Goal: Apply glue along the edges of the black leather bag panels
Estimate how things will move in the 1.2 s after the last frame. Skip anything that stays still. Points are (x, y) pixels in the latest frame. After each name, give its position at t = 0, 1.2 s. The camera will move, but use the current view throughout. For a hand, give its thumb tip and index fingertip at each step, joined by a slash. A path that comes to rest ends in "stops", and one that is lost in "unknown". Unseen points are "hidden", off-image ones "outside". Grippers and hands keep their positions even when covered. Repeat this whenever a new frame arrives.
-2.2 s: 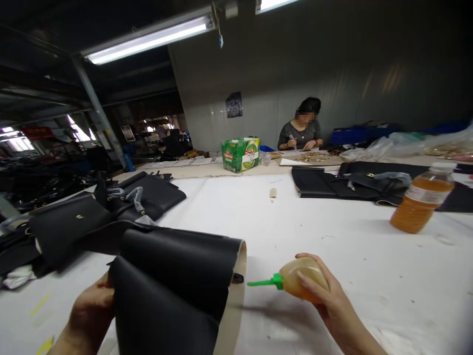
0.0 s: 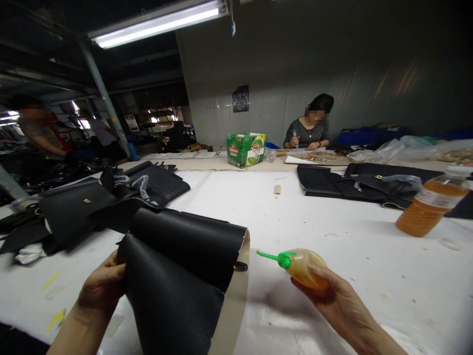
glue squeeze bottle with green nozzle: (307, 269) (285, 305)
right hand: (312, 264)/(301, 253) (293, 314)/(276, 279)

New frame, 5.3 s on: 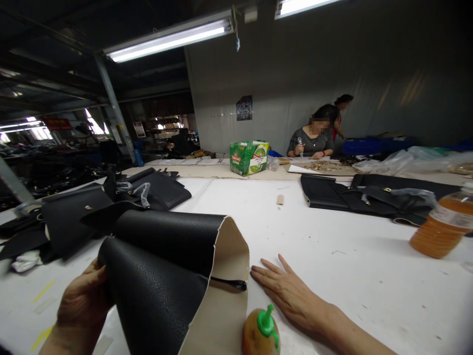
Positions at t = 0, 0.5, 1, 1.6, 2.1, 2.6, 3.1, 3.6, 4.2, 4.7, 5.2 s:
black leather bag body with beige lining: hidden hidden (180, 281) (182, 288) (179, 292) (181, 294) (183, 294) (185, 295) (190, 293) (193, 293) (191, 303)
glue squeeze bottle with green nozzle: (261, 334) (261, 334) (292, 329) (336, 320) (295, 293) (290, 297) (291, 295) (293, 293) (296, 316) (294, 319) (294, 337)
right hand: (267, 292)/(247, 277) (287, 283)/(292, 294) unknown

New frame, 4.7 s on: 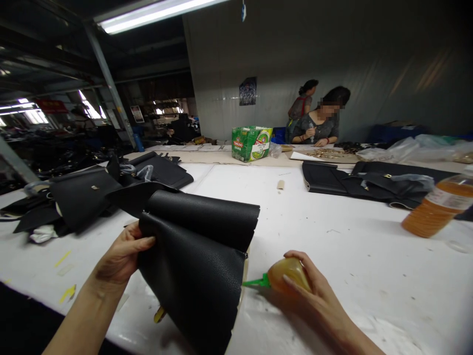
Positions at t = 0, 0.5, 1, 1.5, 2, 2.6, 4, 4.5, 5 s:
black leather bag body with beige lining: (199, 256) (197, 264) (196, 260) (194, 260) (189, 220) (193, 189) (194, 182) (195, 186) (196, 188)
glue squeeze bottle with green nozzle: (287, 278) (287, 291) (286, 272) (289, 280) (318, 251) (353, 256) (347, 283) stops
left hand: (155, 239)/(158, 222) (153, 246)/(155, 229) (153, 241)/(155, 224) (153, 242)/(155, 225) (148, 208)/(144, 188) (165, 180)/(164, 168) (161, 167)/(164, 160) (160, 175)/(162, 164) (162, 178)/(163, 166)
right hand: (287, 276)/(286, 260) (287, 282)/(287, 265) (285, 267)/(286, 256) (289, 270)/(290, 258) (324, 238)/(314, 236) (363, 255)/(351, 246) unknown

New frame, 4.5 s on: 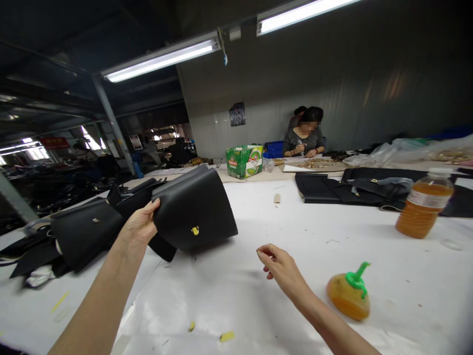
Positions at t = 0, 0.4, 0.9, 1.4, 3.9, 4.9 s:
black leather bag body with beige lining: (194, 210) (196, 213) (194, 215) (195, 216) (198, 210) (195, 244)
small beige scrap: (277, 198) (277, 198) (277, 198) (277, 198) (259, 213) (244, 261)
left hand: (162, 203)/(163, 194) (163, 206)/(164, 195) (167, 208)/(168, 197) (163, 207)/(164, 197) (175, 202)/(175, 193) (155, 204)/(148, 198)
right hand: (261, 253)/(257, 257) (241, 239)/(241, 242) (271, 253)/(269, 267) (274, 271)/(280, 284) (256, 205)/(258, 207) (242, 248)/(243, 255)

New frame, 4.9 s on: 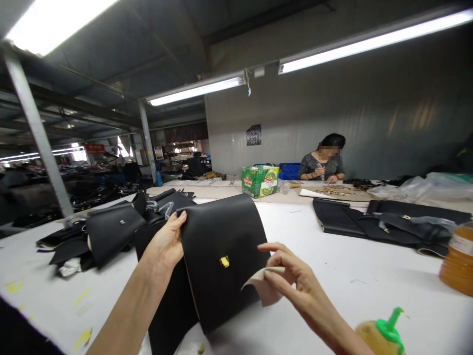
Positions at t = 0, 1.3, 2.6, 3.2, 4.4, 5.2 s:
black leather bag body with beige lining: (220, 258) (205, 267) stops
small beige scrap: (265, 284) (255, 276) (265, 274) (258, 271) (282, 248) (260, 267)
left hand: (189, 216)/(186, 210) (188, 269)/(187, 256) (184, 268)/(184, 257) (185, 267)/(186, 256) (190, 263)/(191, 255) (188, 264)/(190, 254)
right hand: (268, 269)/(268, 277) (258, 258)/(261, 268) (266, 260)/(266, 269) (261, 258)/(260, 265) (288, 251)/(280, 253) (268, 264)/(260, 269)

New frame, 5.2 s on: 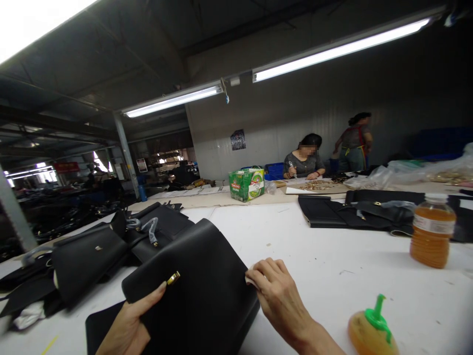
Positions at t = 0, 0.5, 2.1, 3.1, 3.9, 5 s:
black leather bag body with beige lining: (192, 287) (194, 288) (213, 297) (206, 337) (207, 344) (205, 342)
glue squeeze bottle with green nozzle: (372, 333) (372, 333) (372, 333) outside (302, 349) (303, 342)
small beige scrap: (249, 278) (254, 267) (274, 254) stops
left hand: (170, 290)/(173, 276) (170, 289)/(172, 276) (182, 274)/(180, 263) (185, 296)/(188, 276) (186, 298)/(188, 282) (186, 293)/(187, 272)
right hand: (256, 273)/(248, 280) (260, 265)/(256, 273) unknown

